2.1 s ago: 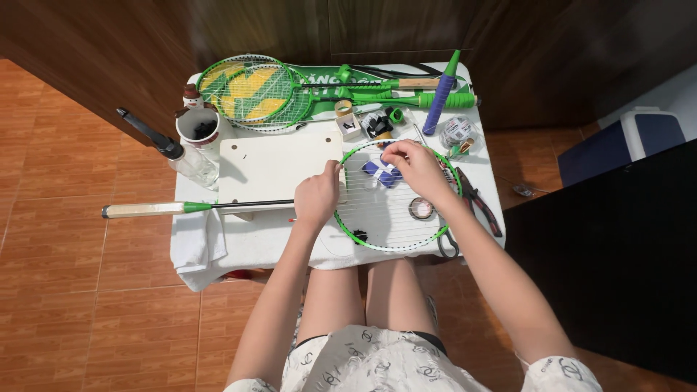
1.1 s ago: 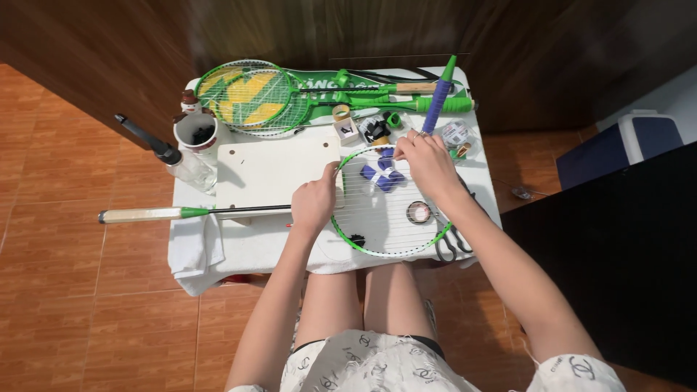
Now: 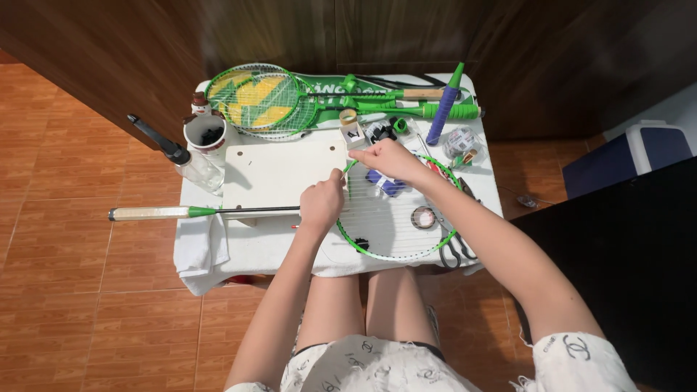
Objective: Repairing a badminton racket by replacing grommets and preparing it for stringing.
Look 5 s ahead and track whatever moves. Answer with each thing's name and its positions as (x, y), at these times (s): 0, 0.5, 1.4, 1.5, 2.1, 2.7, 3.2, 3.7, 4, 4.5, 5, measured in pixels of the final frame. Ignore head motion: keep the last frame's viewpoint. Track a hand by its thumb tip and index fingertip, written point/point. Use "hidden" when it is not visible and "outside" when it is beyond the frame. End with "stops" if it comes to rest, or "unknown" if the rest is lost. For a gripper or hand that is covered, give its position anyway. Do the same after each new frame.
thin white racket string: (351, 154) (398, 143) (382, 153) (382, 154) (420, 138) (497, 89) (510, 114) (485, 218) (439, 241) (429, 231) (426, 223)
left hand: (339, 183)/(339, 182) (338, 182)/(337, 178) (335, 183)/(337, 178) (336, 183)/(338, 177) (338, 180)/(339, 176) (336, 180)/(336, 176) (338, 176)/(332, 180) (336, 200)/(338, 194) (368, 252)/(364, 250) (391, 265)/(377, 249) (393, 266)/(377, 251)
right hand: (350, 156)/(381, 170) (397, 145)/(403, 159) (389, 155)/(386, 155) (387, 157)/(385, 156) (428, 133)/(419, 143) (469, 102)/(463, 115) (495, 115)/(482, 123) (511, 210)/(495, 196) (458, 242)/(448, 230) (441, 239)/(434, 231) (434, 234)/(427, 228)

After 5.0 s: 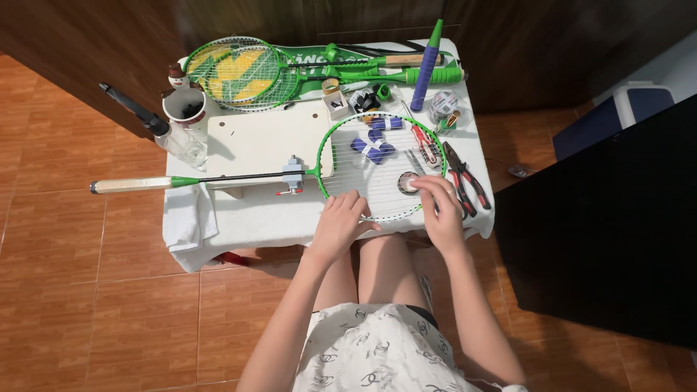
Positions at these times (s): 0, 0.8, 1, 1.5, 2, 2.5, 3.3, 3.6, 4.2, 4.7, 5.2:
thin white racket string: (409, 183) (407, 213) (414, 190) (388, 198) (385, 200) (381, 201) (376, 188) (377, 196) (377, 190) (375, 190) (372, 186)
left hand: (380, 228)/(364, 214) (385, 242)/(368, 215) (389, 238)/(369, 217) (386, 229)/(369, 212) (381, 214)/(367, 215) (371, 204)/(369, 200) (362, 193)/(364, 195) (354, 188)/(363, 203) (356, 187)/(363, 192) (346, 178)/(361, 199) (355, 184)/(361, 192)
right hand: (418, 193)/(412, 188) (416, 201)/(417, 198) (422, 189)/(424, 184) (393, 200)/(396, 204) (395, 196)/(391, 197) (395, 192)/(393, 198) (393, 186)/(391, 192) (391, 187)/(389, 194) (390, 184)/(390, 193) (391, 181)/(387, 184) (384, 177)/(384, 189)

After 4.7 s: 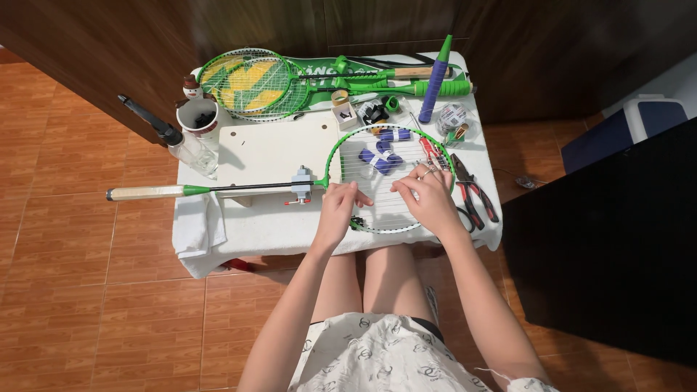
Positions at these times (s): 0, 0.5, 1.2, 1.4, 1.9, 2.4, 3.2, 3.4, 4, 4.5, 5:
thin white racket string: (382, 195) (379, 192) (379, 185) (378, 184) (384, 184) (378, 177) (389, 175) (388, 178) (386, 176) (384, 170) (386, 169)
left hand: (354, 183)/(368, 204) (362, 189)/(368, 197) (363, 188)/(365, 193) (363, 188)/(362, 186) (353, 179)/(367, 194) (361, 180)/(369, 182) (353, 162)/(363, 185) (356, 165)/(366, 184) (353, 167)/(365, 181) stops
right hand: (397, 187)/(394, 190) (391, 183)/(391, 195) (391, 177)/(391, 190) (392, 175)/(392, 188) (400, 172)/(397, 182) (389, 171)/(392, 183) (417, 159)/(411, 166) (408, 168)/(405, 173) (406, 163)/(404, 174) (399, 160)/(400, 172) (408, 156)/(405, 166)

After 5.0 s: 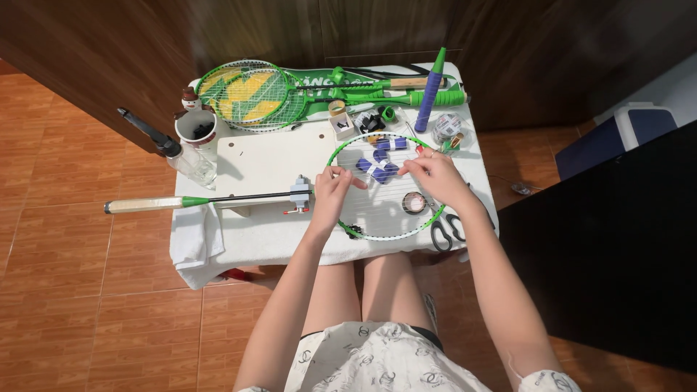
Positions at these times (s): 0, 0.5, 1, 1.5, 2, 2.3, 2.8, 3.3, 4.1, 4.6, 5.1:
thin white racket string: (383, 179) (378, 177) (379, 176) (377, 176) (378, 174) (377, 172) (380, 168) (374, 168) (374, 165) (373, 165) (379, 162)
left hand: (349, 174)/(362, 186) (349, 174)/(362, 184) (346, 169)/(361, 183) (346, 170)/(361, 180) (352, 172)/(363, 180) (345, 169)/(360, 180) (356, 172)/(359, 172) (332, 155)/(348, 178) (346, 155)/(355, 170) (342, 150)/(353, 172) (350, 145)/(362, 168)
right hand: (405, 166)/(402, 175) (389, 167)/(392, 179) (396, 160)/(397, 174) (387, 161)/(389, 174) (394, 157)/(395, 171) (391, 158)/(390, 169) (396, 152)/(399, 168) (397, 149)/(393, 160) (388, 151)/(389, 165) (389, 153)/(388, 163) (391, 146)/(393, 160)

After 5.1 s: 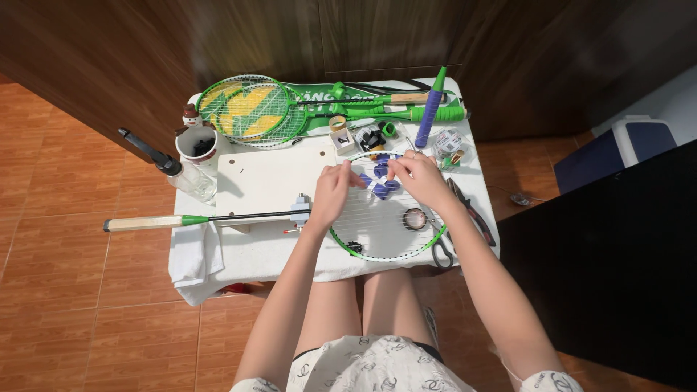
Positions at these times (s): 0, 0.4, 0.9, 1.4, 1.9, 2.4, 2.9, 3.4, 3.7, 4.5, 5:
thin white racket string: (378, 180) (369, 178) (374, 173) (367, 172) (370, 163) (370, 168) (373, 164) (373, 164) (368, 160) (378, 158) (407, 147)
left hand: (349, 164)/(361, 185) (341, 161)/(355, 187) (353, 164)/(362, 175) (343, 158)/(350, 183) (350, 163)/(359, 170) (350, 161)/(358, 179) (351, 164)/(358, 179) (350, 165)/(358, 176) (344, 163)/(345, 155) (337, 171)/(336, 178) (338, 172)/(338, 174)
right hand: (390, 164)/(392, 178) (385, 167)/(382, 175) (386, 159)/(388, 173) (388, 161)/(383, 168) (384, 154)/(385, 168) (386, 156)/(386, 170) (394, 157)/(391, 159) (397, 167)/(401, 162) (394, 162)/(396, 161) (386, 157)/(381, 158) (406, 146)/(411, 151)

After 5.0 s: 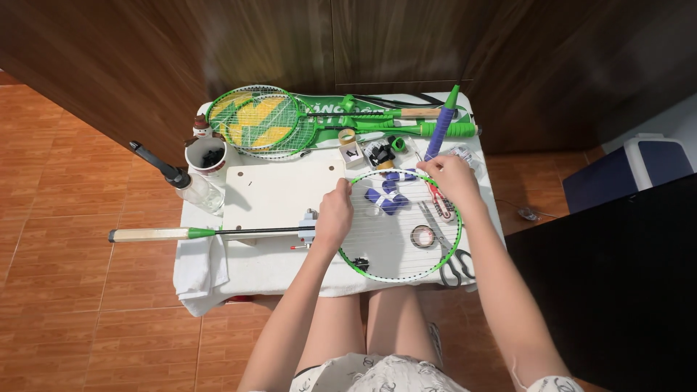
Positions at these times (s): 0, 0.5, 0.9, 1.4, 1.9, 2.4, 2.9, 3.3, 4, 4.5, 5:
thin white racket string: (418, 166) (475, 103) (483, 101) (479, 130) (508, 134) (514, 140) (542, 276) (538, 290) (446, 178) stops
left hand: (348, 189)/(347, 190) (347, 187)/(344, 189) (344, 193)/(350, 177) (342, 194)/(350, 175) (342, 199)/(350, 175) (343, 197)/(353, 178) (341, 196)/(351, 176) (343, 192)/(349, 177) (328, 217)/(332, 209) (351, 305)/(364, 301) (404, 236)/(424, 234)
right hand: (417, 165)/(422, 169) (433, 138)/(430, 148) (454, 136)/(449, 150) (432, 148)/(421, 159) (429, 153)/(425, 156) (475, 147)/(463, 158) (530, 210)/(520, 218) (539, 226)/(522, 227) (451, 179)/(447, 177) stops

